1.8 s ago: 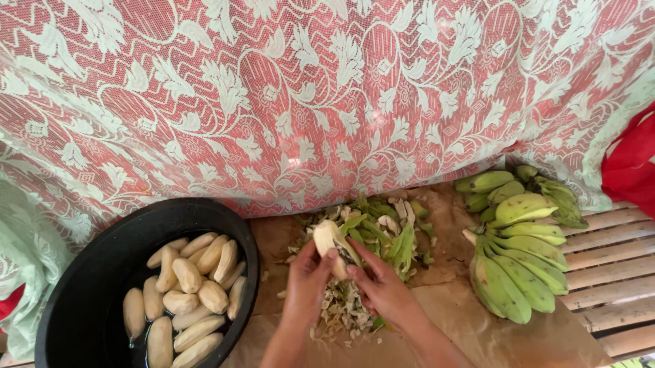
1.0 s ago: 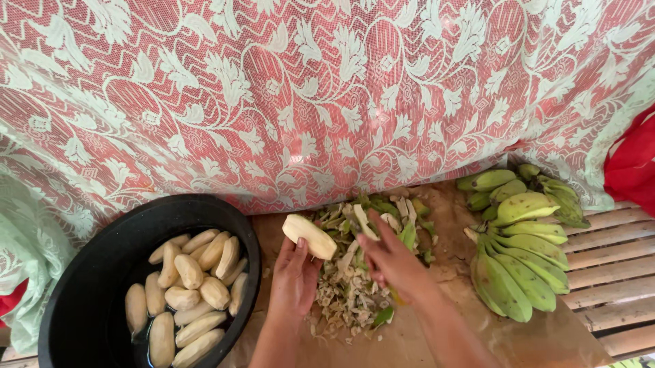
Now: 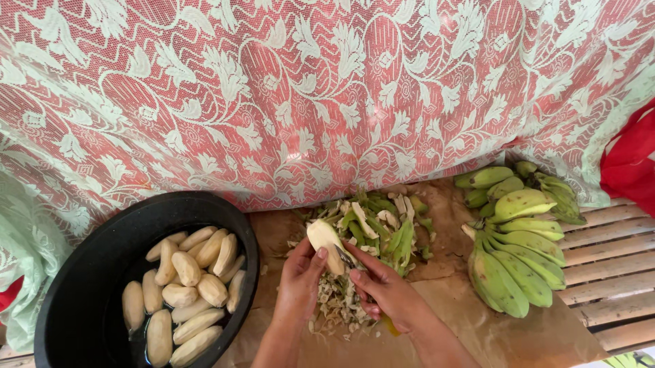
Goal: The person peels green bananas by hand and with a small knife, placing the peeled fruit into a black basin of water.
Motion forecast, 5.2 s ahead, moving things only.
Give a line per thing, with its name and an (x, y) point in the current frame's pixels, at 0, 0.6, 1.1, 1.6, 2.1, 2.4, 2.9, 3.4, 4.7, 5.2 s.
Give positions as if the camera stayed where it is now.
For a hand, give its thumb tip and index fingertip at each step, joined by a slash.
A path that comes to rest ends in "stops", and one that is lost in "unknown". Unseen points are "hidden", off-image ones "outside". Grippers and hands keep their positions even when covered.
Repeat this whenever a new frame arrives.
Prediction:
peeled banana: (326, 245) (325, 256) (331, 258) (321, 263) (323, 260) (325, 269) (321, 270) (317, 265) (322, 268) (327, 282)
small yellow-handled knife: (360, 278) (394, 261) (351, 256) (387, 258) (347, 267) (351, 265) (367, 268) (348, 265) (340, 299) (347, 277)
left hand: (323, 249)/(327, 232) (319, 256)/(319, 235) (319, 253)/(330, 239) (307, 258)/(320, 241) (312, 255)/(327, 239) (315, 259)/(331, 248) (309, 257)/(327, 250) (301, 247)/(327, 248) (309, 256)/(326, 255) (319, 271)/(332, 260)
right hand: (350, 275)/(345, 246) (381, 245)/(378, 228) (340, 262)/(339, 228) (373, 236)/(363, 219) (334, 281)/(339, 230) (345, 275)/(347, 227) (360, 251)/(350, 232) (343, 277)/(341, 236) (327, 312)/(339, 252) (337, 288)/(341, 238)

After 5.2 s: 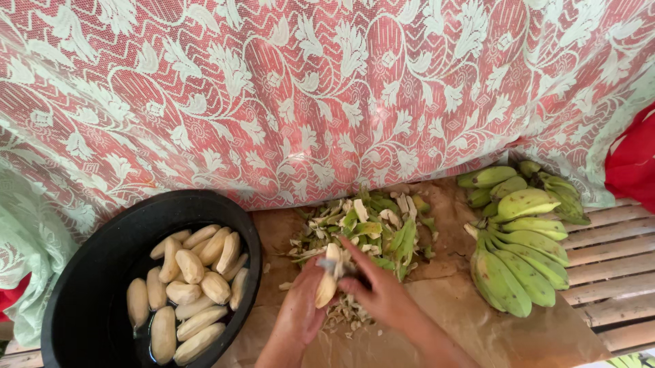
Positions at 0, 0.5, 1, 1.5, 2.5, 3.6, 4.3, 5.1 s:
peeled banana: (329, 277) (319, 267) (321, 265) (325, 268) (329, 276) (325, 279) (328, 272) (326, 283)
small yellow-handled knife: (348, 272) (350, 262) (346, 278) (344, 285) (358, 239) (353, 271) (338, 298) (354, 266)
left hand: (320, 265)/(333, 255) (306, 255)/(319, 248) (308, 259)/(321, 250) (314, 258)/(325, 247) (319, 266)/(332, 253) stops
right hand: (338, 283)/(342, 233) (342, 274)/(348, 233) (332, 296)/(337, 244) (337, 298)/(341, 243) (348, 256)/(353, 218) (340, 286)/(339, 242) (332, 310)/(340, 248) (343, 273)/(343, 239)

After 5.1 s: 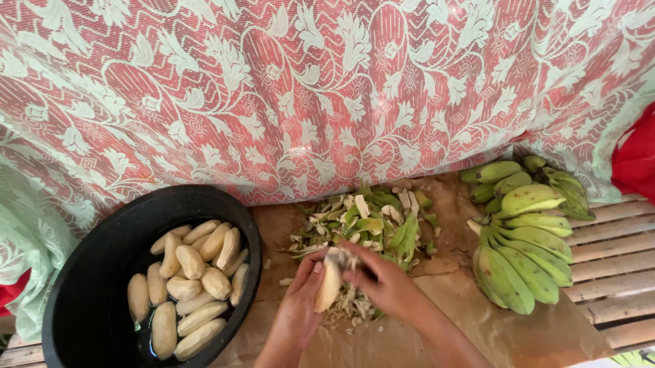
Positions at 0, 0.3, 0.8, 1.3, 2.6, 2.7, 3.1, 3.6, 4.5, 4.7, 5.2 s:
peeled banana: (329, 282) (310, 257) (310, 252) (319, 258) (318, 260) (321, 263) (329, 269) (338, 287) (335, 279) (336, 282) (331, 279)
small yellow-handled knife: (356, 266) (348, 279) (337, 279) (350, 276) (353, 286) (350, 289) (358, 271) (368, 265) (355, 289) (364, 281) (368, 266)
left hand: (317, 264)/(330, 252) (297, 252)/(304, 237) (297, 259)/(301, 243) (305, 262)/(314, 249) (300, 255)/(313, 241) (303, 258)/(315, 242) (313, 260)/(325, 244) (324, 274)/(337, 259) (319, 268)/(334, 255) (319, 269)/(336, 257) (316, 265)/(338, 252)
right hand: (345, 273)/(345, 238) (337, 286)/(341, 246) (329, 286)/(341, 250) (348, 270)/(346, 251) (350, 293)/(341, 256) (345, 300)/(338, 259) (352, 289)/(353, 246) (359, 279)/(358, 240) (348, 299)/(354, 251) (352, 291)/(354, 248) (355, 279)/(355, 241)

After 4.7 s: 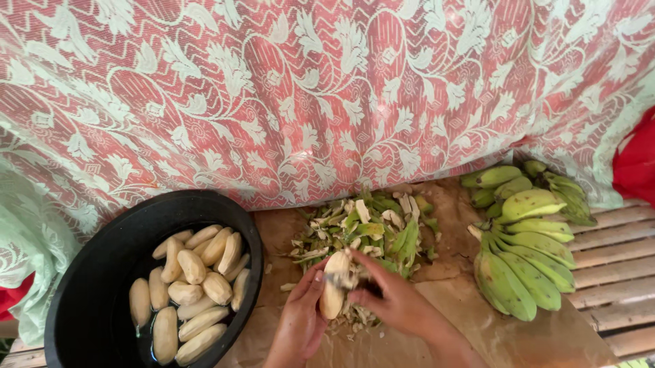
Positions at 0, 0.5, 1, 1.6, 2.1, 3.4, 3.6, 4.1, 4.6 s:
peeled banana: (334, 285) (328, 282) (323, 287) (320, 277) (323, 286) (323, 274) (323, 281) (322, 278) (314, 268)
small yellow-handled knife: (360, 283) (365, 268) (349, 267) (338, 295) (344, 266) (344, 291) (356, 252) (362, 243) (354, 264)
left hand: (316, 272)/(333, 260) (313, 268)/(335, 255) (308, 269)/(323, 255) (304, 269)/(326, 265) (306, 272)/(323, 258) (305, 269)/(323, 259) (308, 269)/(329, 262) (304, 269)/(324, 261) (294, 258)/(316, 250)
right hand: (349, 294)/(350, 251) (352, 282)/(351, 244) (336, 276)/(341, 233) (329, 300)/(336, 238) (338, 276)/(337, 245) (334, 300)/(348, 236) (341, 268)/(354, 225) (347, 257)/(352, 226) (342, 272)/(343, 237)

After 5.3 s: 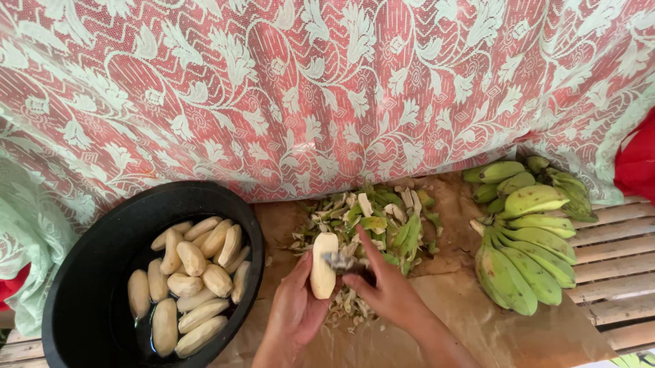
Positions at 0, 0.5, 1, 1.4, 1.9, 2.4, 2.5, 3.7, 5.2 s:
peeled banana: (323, 266) (327, 263) (327, 271) (331, 274) (330, 277) (324, 272) (325, 273) (329, 269) (329, 282)
small yellow-handled knife: (353, 266) (346, 297) (357, 269) (350, 274) (359, 260) (359, 272) (349, 278) (373, 282) (366, 255)
left hand: (305, 257)/(323, 247) (314, 255)/(325, 243) (314, 261)/(327, 248) (319, 273)/(329, 252) (323, 269)/(326, 256) (307, 260)/(325, 252) (309, 264)/(326, 255) (327, 275)/(328, 256) (319, 267)/(335, 257)
right hand: (343, 282)/(359, 227) (340, 309)/(346, 246) (346, 286)/(362, 229) (344, 286)/(348, 235) (353, 269)/(344, 246) (348, 275)/(353, 226) (339, 288)/(343, 237) (368, 268)/(348, 252) (354, 267)/(354, 228)

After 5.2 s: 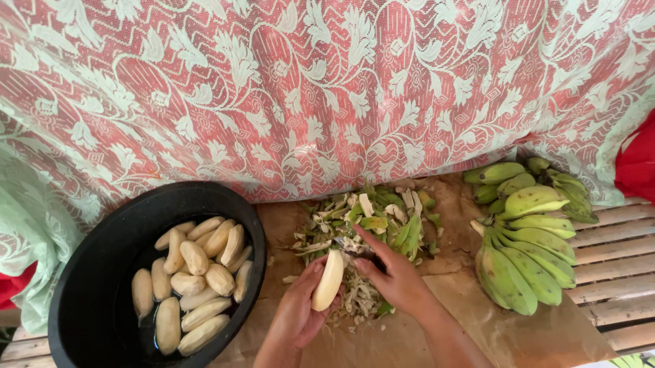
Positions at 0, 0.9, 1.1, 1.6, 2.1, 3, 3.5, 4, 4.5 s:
peeled banana: (329, 280) (208, 219) (193, 214) stops
small yellow-handled knife: (365, 254) (397, 250) (493, 229) (518, 209) (499, 211) (366, 248) (363, 251) (370, 230) (376, 228)
single green banana: (484, 281) (484, 281) (486, 279) (492, 276) (404, 190) (328, 236) (326, 233) (331, 228) (313, 204)
left hand: (319, 266)/(335, 256) (278, 217)/(263, 198) (440, 272)/(436, 254) (505, 268)/(487, 250) (405, 201)/(396, 193) (338, 244)/(330, 218) (338, 245)/(334, 227) (340, 241)/(333, 216) (301, 199)/(304, 190)
right hand: (354, 265)/(354, 227) (385, 257)/(387, 231) (477, 231)/(500, 203) (506, 219)/(535, 189) (491, 222)/(516, 192) (351, 233)/(351, 233) (346, 231)/(356, 237) (362, 208)/(364, 224) (360, 196)/(358, 205)

